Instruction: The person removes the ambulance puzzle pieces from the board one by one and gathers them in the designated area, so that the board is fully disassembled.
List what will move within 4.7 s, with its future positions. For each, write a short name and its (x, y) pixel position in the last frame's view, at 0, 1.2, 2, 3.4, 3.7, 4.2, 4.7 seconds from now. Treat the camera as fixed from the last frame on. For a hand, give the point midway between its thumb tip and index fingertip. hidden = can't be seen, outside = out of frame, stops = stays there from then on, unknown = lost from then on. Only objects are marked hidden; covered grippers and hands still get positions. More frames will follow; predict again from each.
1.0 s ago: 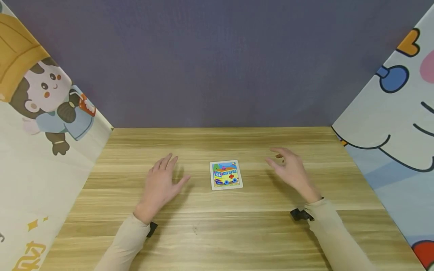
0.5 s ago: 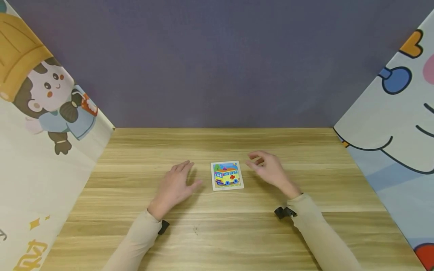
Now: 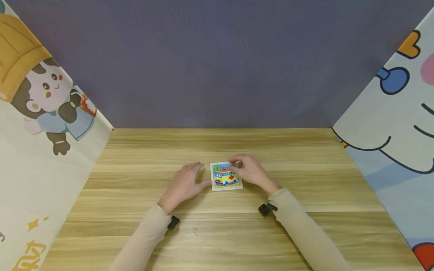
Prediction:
green and blue puzzle piece: (217, 168) (217, 168) (217, 168) (217, 166) (217, 165) (222, 163) (233, 161)
left hand: (209, 174) (217, 176) stops
right hand: (230, 165) (218, 172) (219, 171) (219, 166) (221, 163) (226, 161) (238, 157)

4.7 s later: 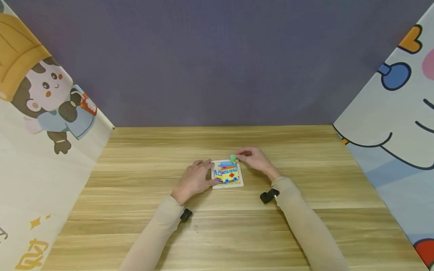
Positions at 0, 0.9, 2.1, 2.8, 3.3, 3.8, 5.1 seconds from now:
green and blue puzzle piece: (233, 159) (255, 155) (268, 153) (269, 153) hidden hidden (269, 154)
right hand: (238, 156) (261, 151) (274, 149) (274, 149) (264, 151) (250, 155) (218, 166)

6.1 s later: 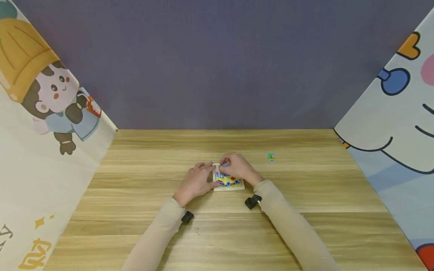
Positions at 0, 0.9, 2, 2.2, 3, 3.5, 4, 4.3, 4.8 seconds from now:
blue and pink puzzle piece: (224, 165) (226, 166) (225, 167) (225, 167) (225, 168) (224, 168) (225, 168) (228, 164) (246, 160)
right hand: (221, 168) (225, 168) (228, 166) (228, 166) (227, 167) (227, 166) (228, 166) (232, 162) (249, 157)

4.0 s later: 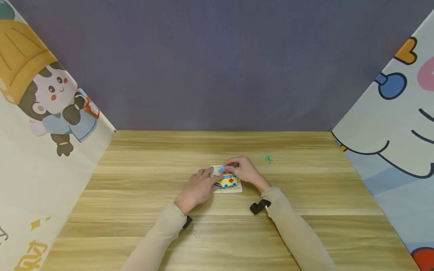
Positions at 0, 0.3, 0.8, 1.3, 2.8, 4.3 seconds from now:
blue and pink puzzle piece: (222, 170) (226, 166) (244, 163) (257, 158) (278, 157) (278, 159)
right hand: (226, 168) (230, 164) (247, 159) (263, 154) (286, 155) (284, 154)

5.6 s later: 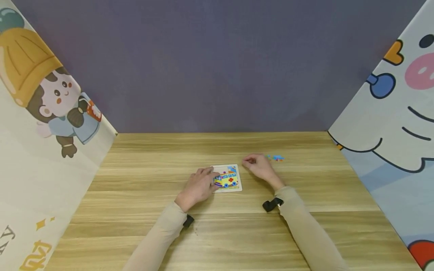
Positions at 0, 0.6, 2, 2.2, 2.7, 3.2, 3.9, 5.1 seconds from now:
blue and orange puzzle piece: (232, 169) (232, 169) hidden hidden (233, 169) (235, 168) (242, 165) (265, 161)
right hand: (245, 162) (231, 167) (230, 168) (230, 168) (232, 170) (234, 170) (243, 168) (267, 163)

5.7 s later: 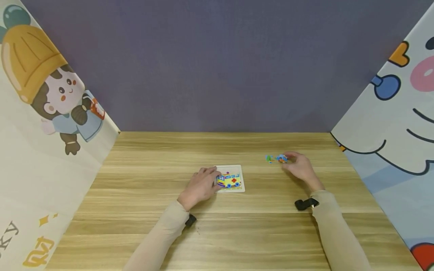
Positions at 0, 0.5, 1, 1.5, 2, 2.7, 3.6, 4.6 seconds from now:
right hand: (286, 160) (294, 158) (295, 159) (294, 159) (276, 163) (258, 169) (225, 179) (226, 175)

